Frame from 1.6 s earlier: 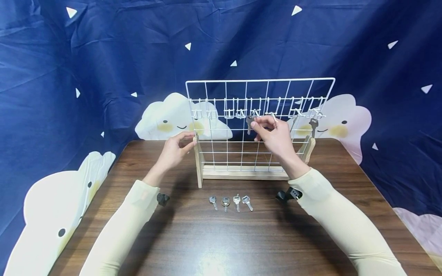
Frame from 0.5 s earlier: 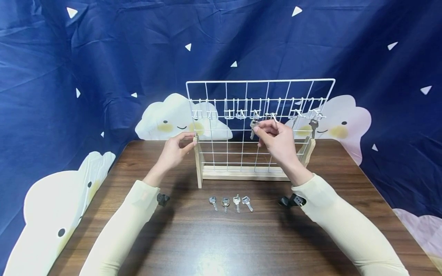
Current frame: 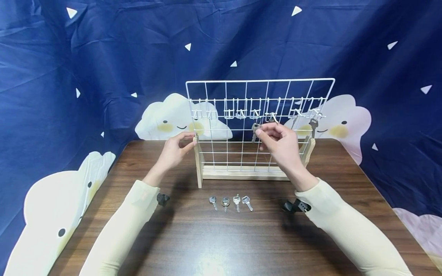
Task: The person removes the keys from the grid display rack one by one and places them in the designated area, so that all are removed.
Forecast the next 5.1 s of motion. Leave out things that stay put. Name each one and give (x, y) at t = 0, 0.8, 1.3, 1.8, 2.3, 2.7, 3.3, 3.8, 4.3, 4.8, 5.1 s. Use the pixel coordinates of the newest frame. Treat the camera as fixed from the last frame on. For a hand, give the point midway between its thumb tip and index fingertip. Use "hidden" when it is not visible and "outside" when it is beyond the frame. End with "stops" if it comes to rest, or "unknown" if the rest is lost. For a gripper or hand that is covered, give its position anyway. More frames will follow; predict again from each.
silver key with ring: (256, 131) (259, 134) (259, 143) (260, 152) (263, 162) (263, 169) (262, 180) (260, 187) (258, 194) (258, 198) (259, 200)
right hand: (262, 131) (267, 133) (266, 141) (267, 150) (268, 160) (269, 166) (268, 176) (266, 185) (264, 192) (264, 196) (265, 198)

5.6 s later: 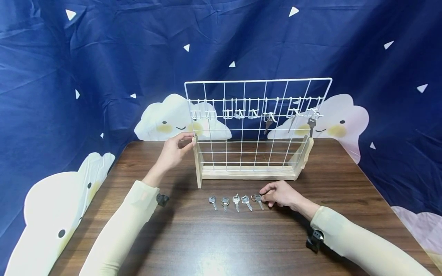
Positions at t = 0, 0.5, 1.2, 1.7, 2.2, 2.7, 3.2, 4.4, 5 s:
right hand: (266, 196) (267, 189) (270, 180) (271, 170) (273, 162) (274, 154) (275, 143) (275, 127) (273, 126)

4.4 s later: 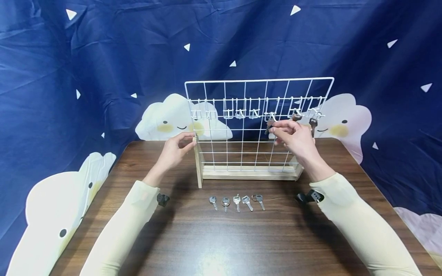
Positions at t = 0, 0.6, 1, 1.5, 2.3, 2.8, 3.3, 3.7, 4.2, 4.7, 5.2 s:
silver key with ring: (269, 125) (268, 125) (267, 126) (267, 130) (278, 135) (280, 136) (277, 147) (275, 154) (273, 161) (272, 169) (272, 175)
right hand: (276, 127) (274, 126) (275, 127) (274, 129) (287, 133) (287, 135) (285, 145) (281, 152) (279, 161) (278, 166) (279, 172)

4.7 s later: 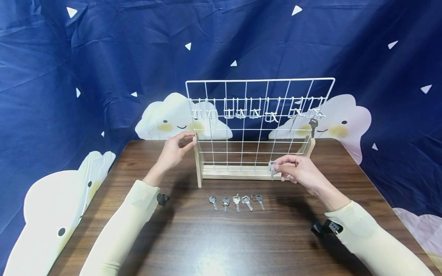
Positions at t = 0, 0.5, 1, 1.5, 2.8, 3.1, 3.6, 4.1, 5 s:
silver key with ring: (272, 169) (273, 176) (270, 182) (269, 191) (269, 200) stops
right hand: (278, 166) (279, 172) (276, 180) (275, 189) (276, 195) (277, 194) (281, 183) (284, 174) (288, 156)

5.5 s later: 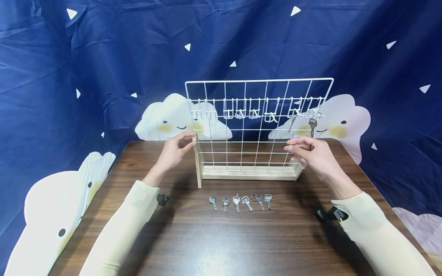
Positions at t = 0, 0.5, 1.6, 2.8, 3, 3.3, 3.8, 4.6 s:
silver key with ring: (293, 122) (293, 122) (293, 124) (294, 125) (295, 126) (298, 128) (301, 130) (297, 143)
right hand: (292, 146) (295, 136) (297, 124) (302, 125) (303, 127) (305, 128) (309, 130) (306, 142)

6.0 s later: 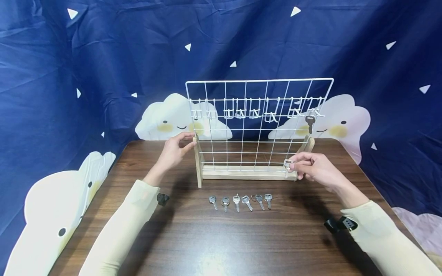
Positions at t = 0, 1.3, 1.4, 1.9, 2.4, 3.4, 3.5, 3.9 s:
silver key with ring: (287, 167) (283, 182) (282, 184) (280, 191) (278, 197) stops
right hand: (294, 165) (289, 179) (289, 181) (287, 189) (285, 195) (286, 195) (287, 193) (290, 183)

